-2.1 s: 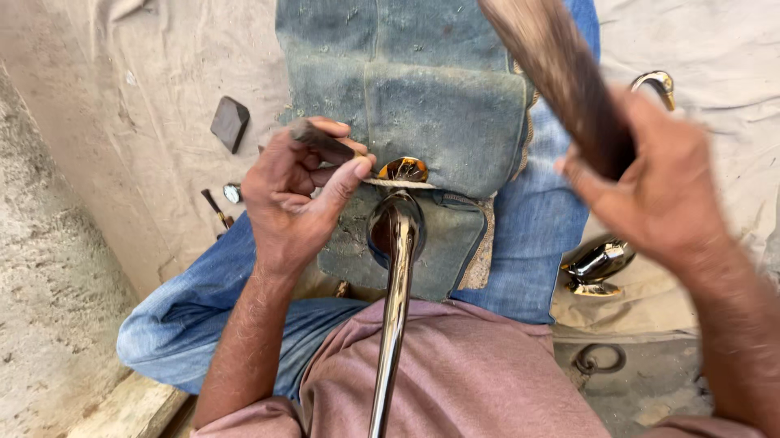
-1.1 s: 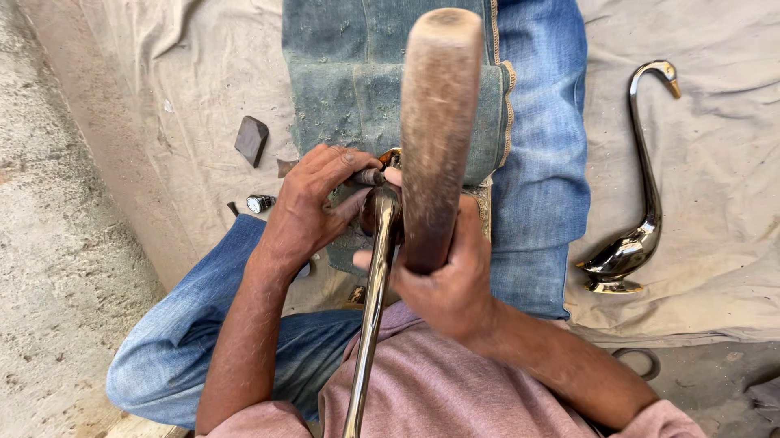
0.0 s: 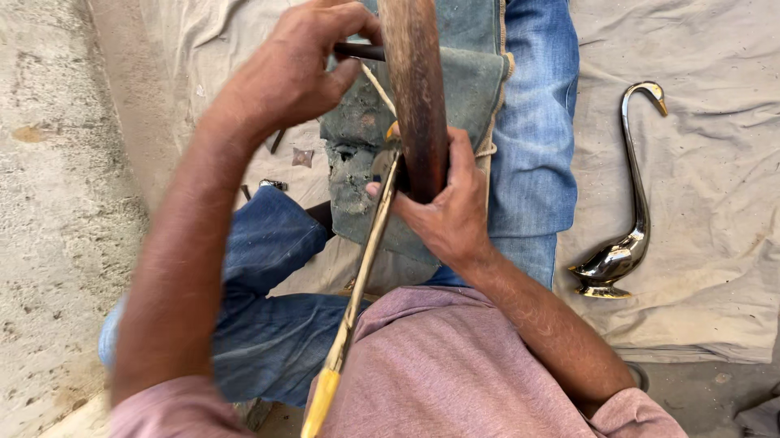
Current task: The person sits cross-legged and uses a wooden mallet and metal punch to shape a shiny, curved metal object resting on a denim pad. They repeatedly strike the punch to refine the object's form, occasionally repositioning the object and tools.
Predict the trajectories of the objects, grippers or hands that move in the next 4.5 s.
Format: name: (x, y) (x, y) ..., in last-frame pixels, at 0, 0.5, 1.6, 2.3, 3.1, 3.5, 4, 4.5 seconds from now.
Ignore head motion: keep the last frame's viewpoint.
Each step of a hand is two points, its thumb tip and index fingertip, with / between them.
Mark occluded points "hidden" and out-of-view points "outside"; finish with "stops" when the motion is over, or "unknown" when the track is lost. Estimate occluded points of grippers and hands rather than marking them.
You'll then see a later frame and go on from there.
wooden mallet stick: (417, 91) (442, 84) (347, 74) (408, 62) (551, 78) (520, 107) (519, 104) (537, 126)
metal punch: (360, 51) (317, 74) (276, 169) (345, 191) (358, 122) (367, 122) (376, 132) (375, 128)
shiny brass swan figurine: (388, 185) (390, 179) (295, 166) (328, 186) (335, 165) stops
white rope: (377, 85) (368, 82) (384, 100) stops
left hand: (363, 56)/(379, 33) (305, 84)/(319, 64) (345, 205)/(347, 142) (337, 213)/(382, 145) (361, 140)/(363, 116) (373, 145)/(366, 114) (375, 149)/(371, 122) (372, 148)/(373, 117)
right hand: (366, 185)/(413, 129) (364, 188)/(410, 130) (334, 182)/(356, 128) (386, 169)/(410, 128) (505, 194)/(525, 138) (584, 137)/(566, 74) (578, 138)/(564, 79) (586, 161)/(567, 97)

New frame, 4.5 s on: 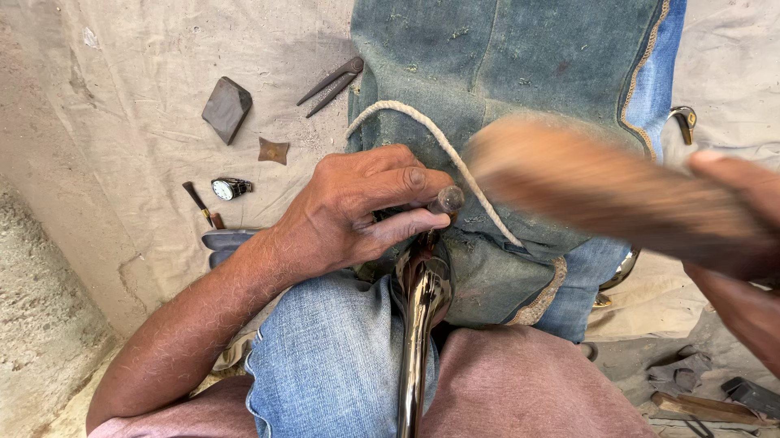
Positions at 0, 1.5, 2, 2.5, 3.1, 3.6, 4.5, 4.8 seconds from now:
wooden mallet stick: (628, 201) (730, 171) (628, 242) (611, 348) (611, 348) (566, 283) (497, 283) (537, 286)
metal punch: (447, 202) (460, 170) outside outside (393, 295) (381, 173) (434, 167) (442, 169)
left hand: (441, 226)/(448, 189) (449, 216)/(451, 168) (354, 432)/(369, 405) (433, 408)/(438, 377) outside (348, 191)/(373, 173) (446, 201)/(441, 173) (436, 205)/(448, 157)
right hand: (668, 244)/(670, 173) (659, 154)/(668, 134) (598, 293)/(632, 258) (492, 353)/(487, 290) (491, 336)/(464, 261) (547, 297)/(585, 257) (440, 328)/(462, 293) (456, 327)/(486, 293)

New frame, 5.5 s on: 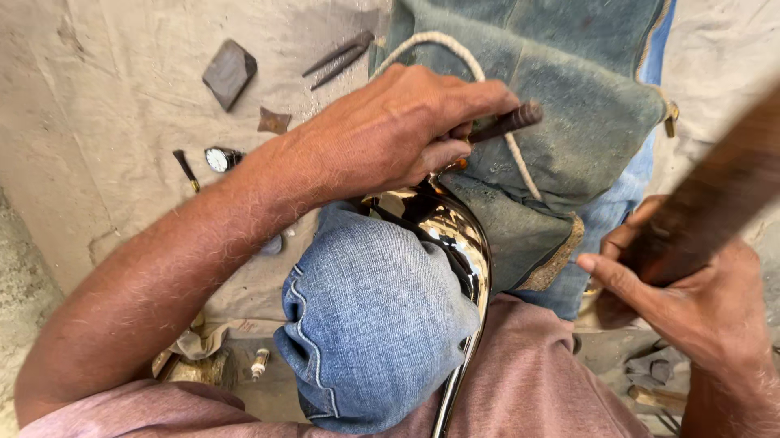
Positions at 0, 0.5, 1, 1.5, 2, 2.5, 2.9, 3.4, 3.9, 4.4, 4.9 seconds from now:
wooden mallet stick: (707, 201) (682, 159) (666, 131) (712, 197) (634, 125) (712, 140) (674, 88) (705, 74) (688, 54) (586, 59) (557, 69)
metal punch: (502, 124) (503, 135) (487, 127) (486, 122) (466, 118) (452, 111) (452, 118) (430, 109) (435, 112) (418, 103) (402, 113)
left hand: (472, 160)/(516, 101) (468, 158)/(507, 117) (457, 159)/(485, 112) (456, 159)/(495, 96) (445, 157)/(465, 95) (436, 153)/(456, 89) (429, 152)/(448, 94) (418, 149)/(422, 91) (416, 149)/(432, 85) (409, 147)/(411, 82) (404, 148)/(399, 89)
right hand: (599, 260)/(632, 234) (624, 231)/(653, 230) (629, 207)/(650, 206) (646, 201)/(672, 233) (626, 194)/(656, 158) (665, 167)/(682, 132) (643, 149)/(668, 107) (635, 147)/(658, 93) (635, 151)/(650, 139) (614, 126)/(646, 102) (602, 104)/(633, 73)

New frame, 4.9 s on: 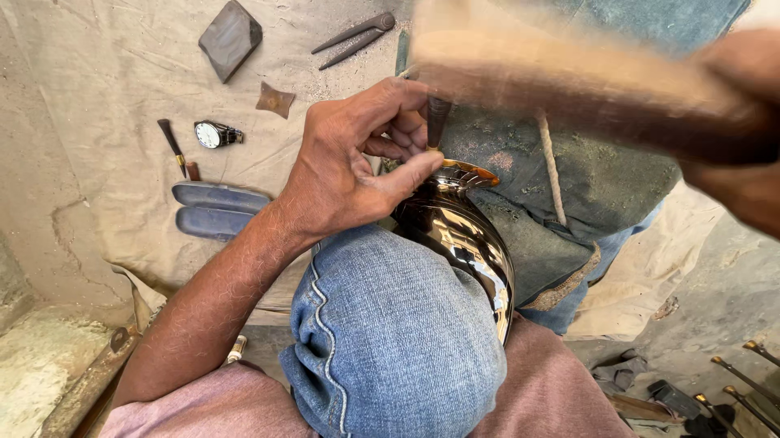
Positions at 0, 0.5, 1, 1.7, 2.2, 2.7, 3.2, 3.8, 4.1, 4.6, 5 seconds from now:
wooden mallet stick: (591, 85) (577, 103) (540, 71) (553, 48) (517, 62) (561, 51) (545, 214) (507, 252) (516, 249) (734, 301) (741, 264)
metal punch: (436, 119) (439, 133) (410, 122) (400, 114) (391, 122) (317, 118) (338, 171) (503, 194) (510, 171) (551, 129) (569, 150)
shiny brass swan figurine: (463, 240) (463, 240) (463, 240) (463, 240) (463, 240) (463, 240) (451, 241) (421, 254) (432, 248) (444, 245) (444, 245)
left hand: (433, 156)/(438, 93) (428, 161)/(446, 102) (419, 159)/(413, 101) (410, 152)/(410, 100) (401, 155)/(391, 105) (356, 152)/(332, 127) (407, 209)/(405, 172) (477, 251)/(498, 194) (487, 200)/(516, 172) (524, 176)/(550, 129) (523, 186)/(570, 137)
right hand: (628, 126)/(663, 97) (619, 131)/(665, 116) (598, 106)/(622, 34) (648, 108)/(660, 32) (614, 100)/(618, 66) (610, 162)/(641, 125) (469, 291)/(485, 250) (446, 292)/(454, 265) (454, 294)/(463, 269) (631, 325)/(708, 269) (641, 291)/(675, 272)

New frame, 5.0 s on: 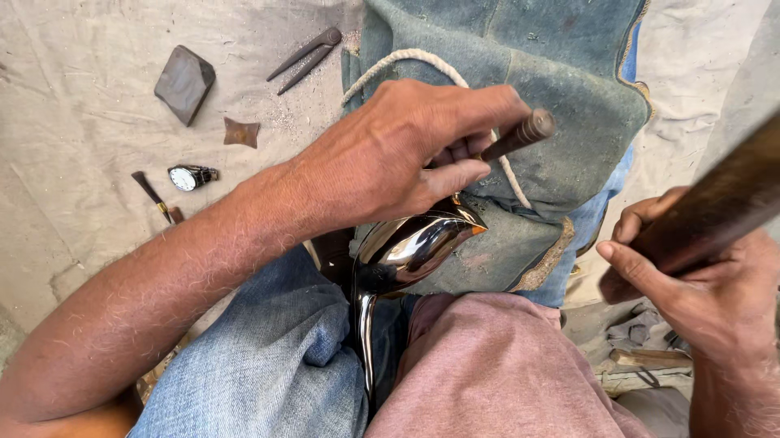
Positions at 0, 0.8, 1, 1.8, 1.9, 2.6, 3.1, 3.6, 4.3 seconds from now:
wooden mallet stick: (707, 213) (711, 169) (653, 155) (761, 184) (666, 152) (635, 88) (623, 120) (600, 199) (614, 195)
metal punch: (514, 137) (529, 172) (516, 158) (508, 150) (508, 157) (463, 148) (424, 167) (370, 119) (374, 99)
left hand: (480, 179)/(511, 126) (485, 186)/(545, 148) (481, 182)/(526, 138) (473, 182)/(514, 130) (472, 183)/(519, 135) (450, 185)/(467, 137) (425, 190)/(433, 154) (381, 136)/(384, 107) (385, 127)/(414, 90)
right hand: (620, 255)/(648, 231) (660, 214)/(686, 175) (707, 195)/(701, 177) (676, 195)/(695, 157) (674, 208)/(693, 168) (676, 175)/(700, 103) (669, 197)/(703, 134) (577, 223)/(600, 205) (585, 212)/(598, 199)

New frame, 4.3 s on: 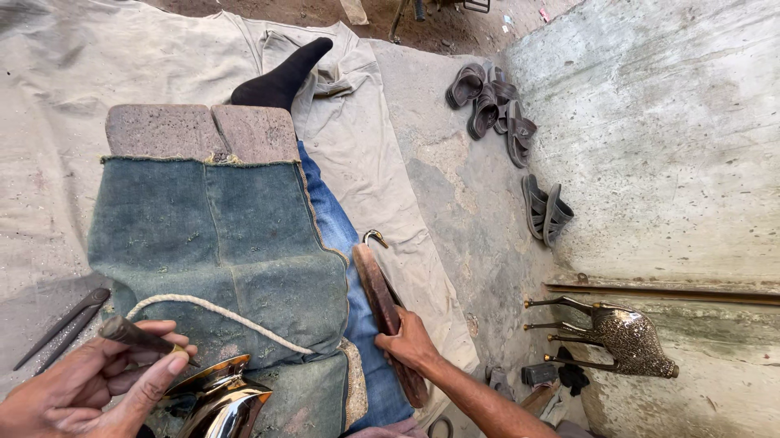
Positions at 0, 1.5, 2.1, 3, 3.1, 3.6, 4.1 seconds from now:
wooden mallet stick: (385, 314) (406, 290) (358, 288) (311, 231) (396, 212) (398, 237) (400, 266)
metal punch: (146, 341) (214, 327) hidden hidden hidden (220, 340) (220, 340)
left hand: (163, 359)/(189, 315) (220, 366)/(210, 314) (206, 389)/(225, 346) (210, 373)/(206, 337) (214, 374)/(209, 338) (218, 374)/(208, 333) (218, 366)/(217, 324)
right hand: (374, 335)/(379, 321) (383, 320)/(384, 296) (388, 313)/(370, 284) (358, 287)/(337, 246) (357, 279)/(348, 237) (404, 273)/(406, 257) (378, 283)/(373, 256)

